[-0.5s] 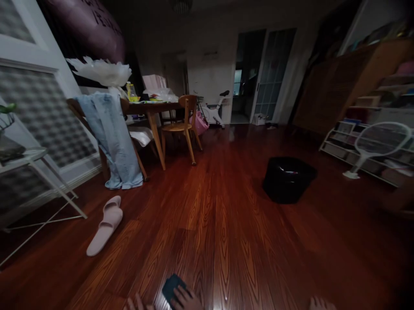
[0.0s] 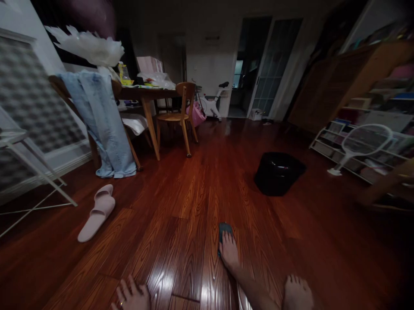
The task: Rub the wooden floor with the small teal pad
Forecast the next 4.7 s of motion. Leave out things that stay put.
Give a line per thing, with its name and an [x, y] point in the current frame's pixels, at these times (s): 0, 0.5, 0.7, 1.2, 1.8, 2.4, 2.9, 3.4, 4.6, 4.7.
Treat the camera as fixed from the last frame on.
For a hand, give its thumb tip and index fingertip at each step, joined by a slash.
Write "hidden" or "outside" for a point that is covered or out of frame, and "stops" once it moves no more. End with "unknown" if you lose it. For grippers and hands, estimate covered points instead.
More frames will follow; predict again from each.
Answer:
small teal cleaning pad: [225, 235] [171, 277] [200, 238] [216, 238] [208, 230] [203, 238] [191, 241] [257, 244] [245, 222] [244, 223]
right hand: [220, 243]/[219, 233] [172, 298]/[161, 284] [201, 256]/[195, 241] [207, 247]/[207, 233] [207, 241]/[203, 230] [197, 251]/[198, 236] [192, 258]/[186, 244] [244, 244]/[251, 232] [233, 220]/[234, 211] [234, 221]/[234, 211]

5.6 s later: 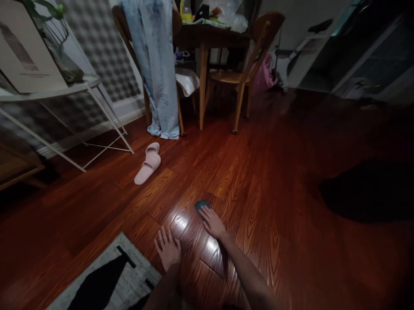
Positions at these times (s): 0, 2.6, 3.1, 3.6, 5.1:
small teal cleaning pad: [203, 209] [216, 227] [251, 220] [214, 227] [224, 218]
left hand: [173, 239]/[167, 226] [183, 242]/[176, 231] unknown
right hand: [205, 221]/[199, 211] [212, 240]/[209, 225] [247, 230]/[245, 217] [211, 241]/[209, 226] [223, 229]/[219, 217]

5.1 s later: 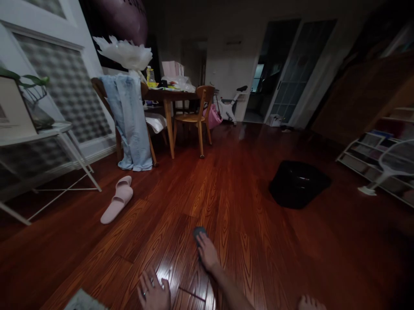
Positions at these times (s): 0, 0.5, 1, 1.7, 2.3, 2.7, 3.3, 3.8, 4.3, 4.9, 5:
small teal cleaning pad: [201, 237] [232, 241] [183, 250] [196, 244] [232, 235] [220, 242] [220, 233] [206, 244] [209, 237] [213, 245] [193, 249]
right hand: [200, 249]/[196, 237] [222, 245]/[225, 237] [186, 264]/[179, 250] [193, 258]/[192, 245] [229, 241]/[230, 231] [214, 253]/[214, 238] [219, 241]/[216, 230] [204, 260]/[204, 244] [209, 245]/[206, 233] [208, 261]/[206, 242] [189, 269]/[188, 250]

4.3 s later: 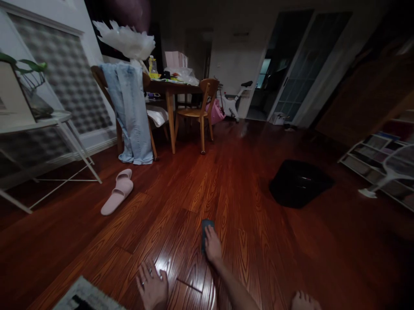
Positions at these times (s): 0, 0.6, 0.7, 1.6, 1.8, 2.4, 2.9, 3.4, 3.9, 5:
small teal cleaning pad: [208, 232] [211, 240] [192, 243] [250, 246] [210, 235] [229, 230] [218, 237] [190, 238] [240, 240] [241, 241]
right hand: [208, 239]/[205, 228] [206, 254]/[205, 237] [187, 262]/[186, 244] [241, 249]/[244, 239] [207, 249]/[206, 234] [224, 237]/[226, 227] [210, 246]/[212, 235] [189, 253]/[186, 240] [232, 245]/[234, 235] [234, 248]/[237, 235]

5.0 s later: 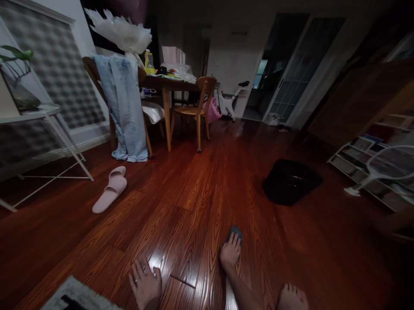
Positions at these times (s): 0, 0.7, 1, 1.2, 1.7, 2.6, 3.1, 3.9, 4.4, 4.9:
small teal cleaning pad: [234, 237] [188, 233] [240, 234] [241, 240] [172, 242] [219, 234] [171, 247] [189, 238] [203, 230] [211, 235]
right hand: [227, 243]/[231, 231] [190, 245]/[185, 231] [236, 238]/[236, 227] [232, 244]/[236, 231] [171, 260]/[167, 242] [210, 239]/[216, 232] [173, 267]/[168, 250] [180, 253]/[184, 238] [203, 242]/[201, 230] [203, 245]/[207, 232]

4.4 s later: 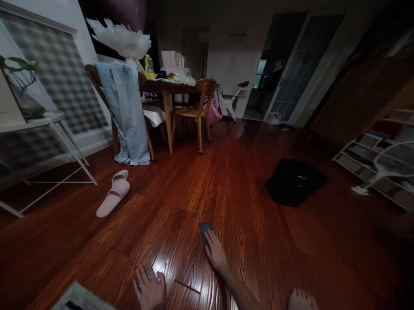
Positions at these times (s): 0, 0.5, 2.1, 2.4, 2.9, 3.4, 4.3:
small teal cleaning pad: [207, 233] [215, 238] [171, 254] [217, 230] [220, 239] [185, 243] [206, 235]
right hand: [207, 246]/[205, 233] [207, 248]/[211, 235] [170, 274]/[167, 256] [216, 241]/[214, 230] [211, 248]/[213, 234] [187, 259]/[183, 243] [201, 248]/[203, 235]

